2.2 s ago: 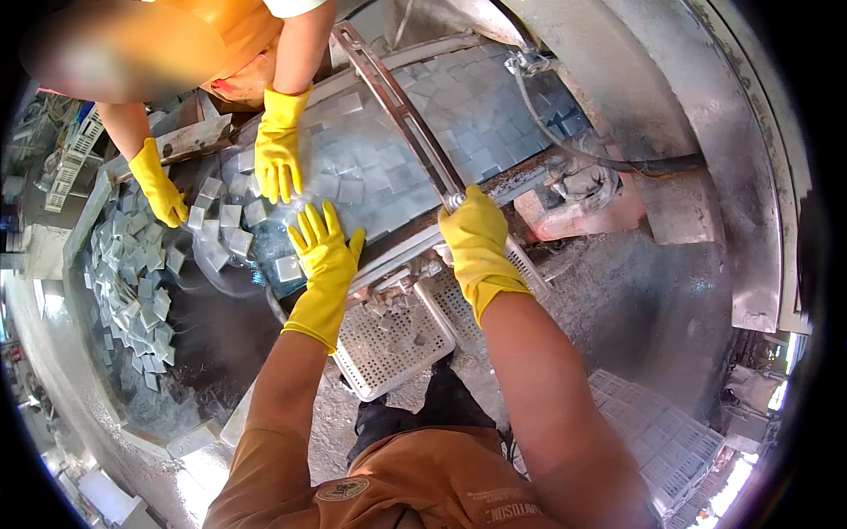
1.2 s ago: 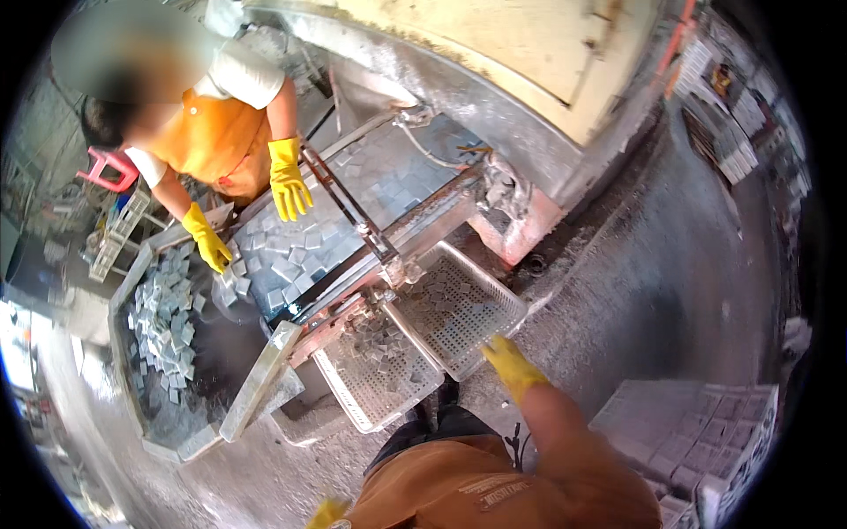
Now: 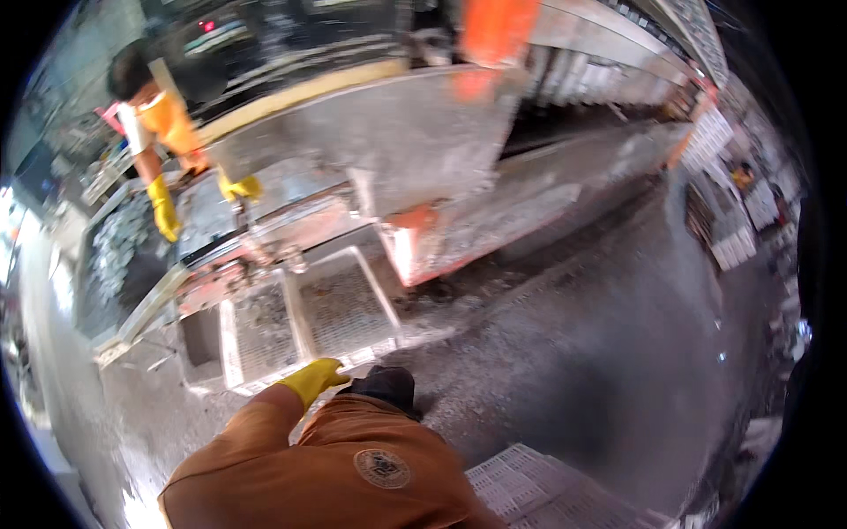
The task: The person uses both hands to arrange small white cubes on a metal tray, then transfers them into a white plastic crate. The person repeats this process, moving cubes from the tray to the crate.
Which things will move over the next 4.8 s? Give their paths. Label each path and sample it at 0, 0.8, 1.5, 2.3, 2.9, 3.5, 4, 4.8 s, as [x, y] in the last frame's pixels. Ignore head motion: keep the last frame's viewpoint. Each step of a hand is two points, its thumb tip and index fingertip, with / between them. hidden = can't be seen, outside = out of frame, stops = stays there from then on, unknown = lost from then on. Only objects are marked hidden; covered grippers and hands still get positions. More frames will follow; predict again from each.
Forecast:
left hand: [349, 381]/[340, 365] [532, 254]/[529, 240] [495, 163]/[469, 157] [461, 172]/[444, 174] stops
right hand: [491, 491]/[487, 491] [564, 413]/[556, 415] [627, 204]/[622, 205] [587, 135]/[590, 137] stops

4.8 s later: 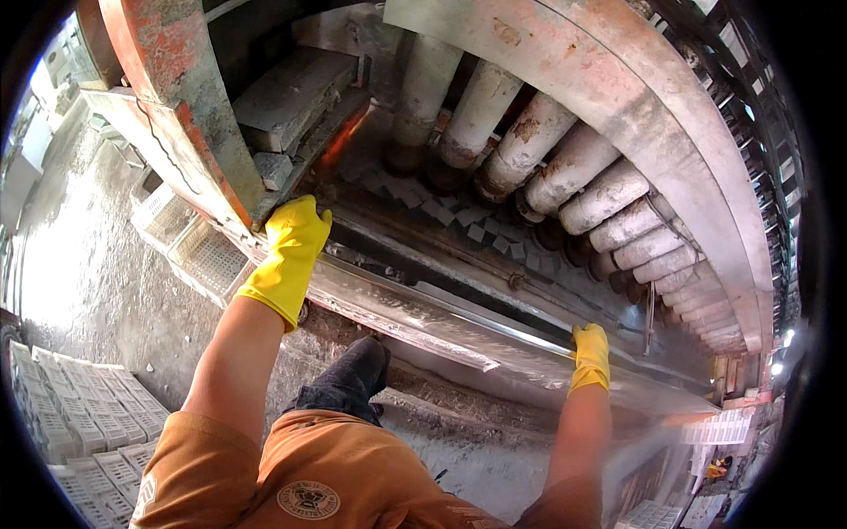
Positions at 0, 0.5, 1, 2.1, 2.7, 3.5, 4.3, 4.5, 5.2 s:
left hand: [328, 211]/[309, 205] [327, 207]/[309, 203] [327, 198]/[310, 194] [324, 203]/[308, 201] [319, 201]/[305, 194] [327, 243]/[329, 228] [493, 339]/[512, 309] [525, 340]/[542, 310] [603, 373]/[624, 353]
right hand: [576, 326]/[578, 336] [577, 318]/[584, 327] [578, 313]/[586, 319] [574, 336]/[585, 329] outside [427, 479]/[422, 477] [399, 527]/[402, 524] outside outside

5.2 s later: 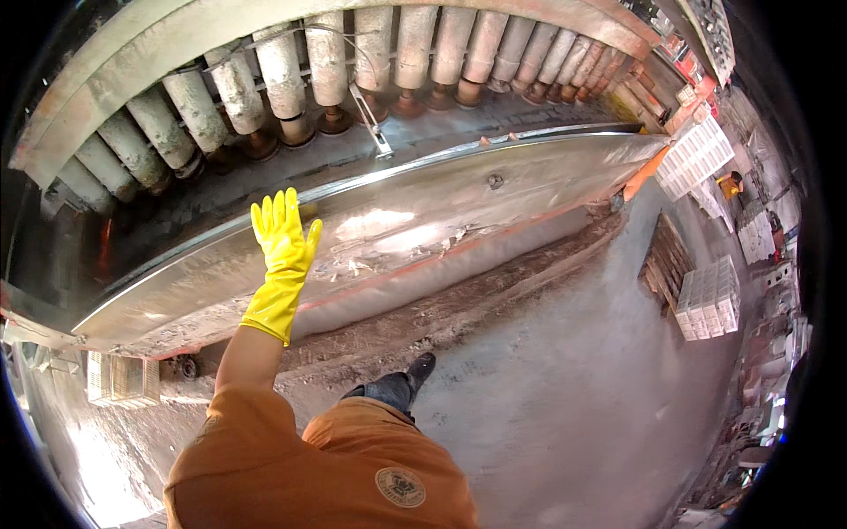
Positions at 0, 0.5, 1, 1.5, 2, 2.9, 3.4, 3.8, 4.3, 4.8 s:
left hand: [315, 224]/[291, 190] [441, 191]/[437, 152] [480, 170]/[478, 135] [482, 161]/[468, 125] [592, 150]/[594, 127] [637, 148]/[640, 131] [652, 198]/[645, 186] [660, 153]/[656, 142] [612, 105]/[604, 99] [617, 111]/[610, 107]
right hand: [479, 482]/[470, 479] [547, 455]/[536, 448] [559, 426]/[548, 426] [627, 364]/[619, 366] [638, 331]/[631, 333] [680, 287]/[677, 288] [687, 242]/[686, 242] [692, 230]/[689, 234] [673, 168]/[671, 172] [639, 97]/[633, 98]

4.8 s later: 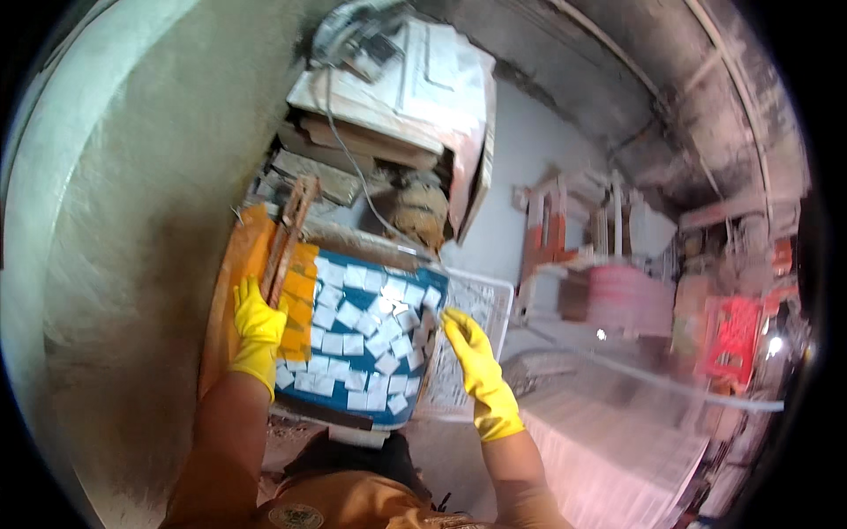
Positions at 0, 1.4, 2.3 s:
corded handheld tube lamp: [347, 32] [414, 477] [384, 469]
left hand: [281, 300]/[252, 277] [287, 289]/[266, 274] [279, 335]/[251, 321]
right hand: [448, 329]/[448, 311] [451, 495]/[462, 496] [422, 486]/[434, 489]

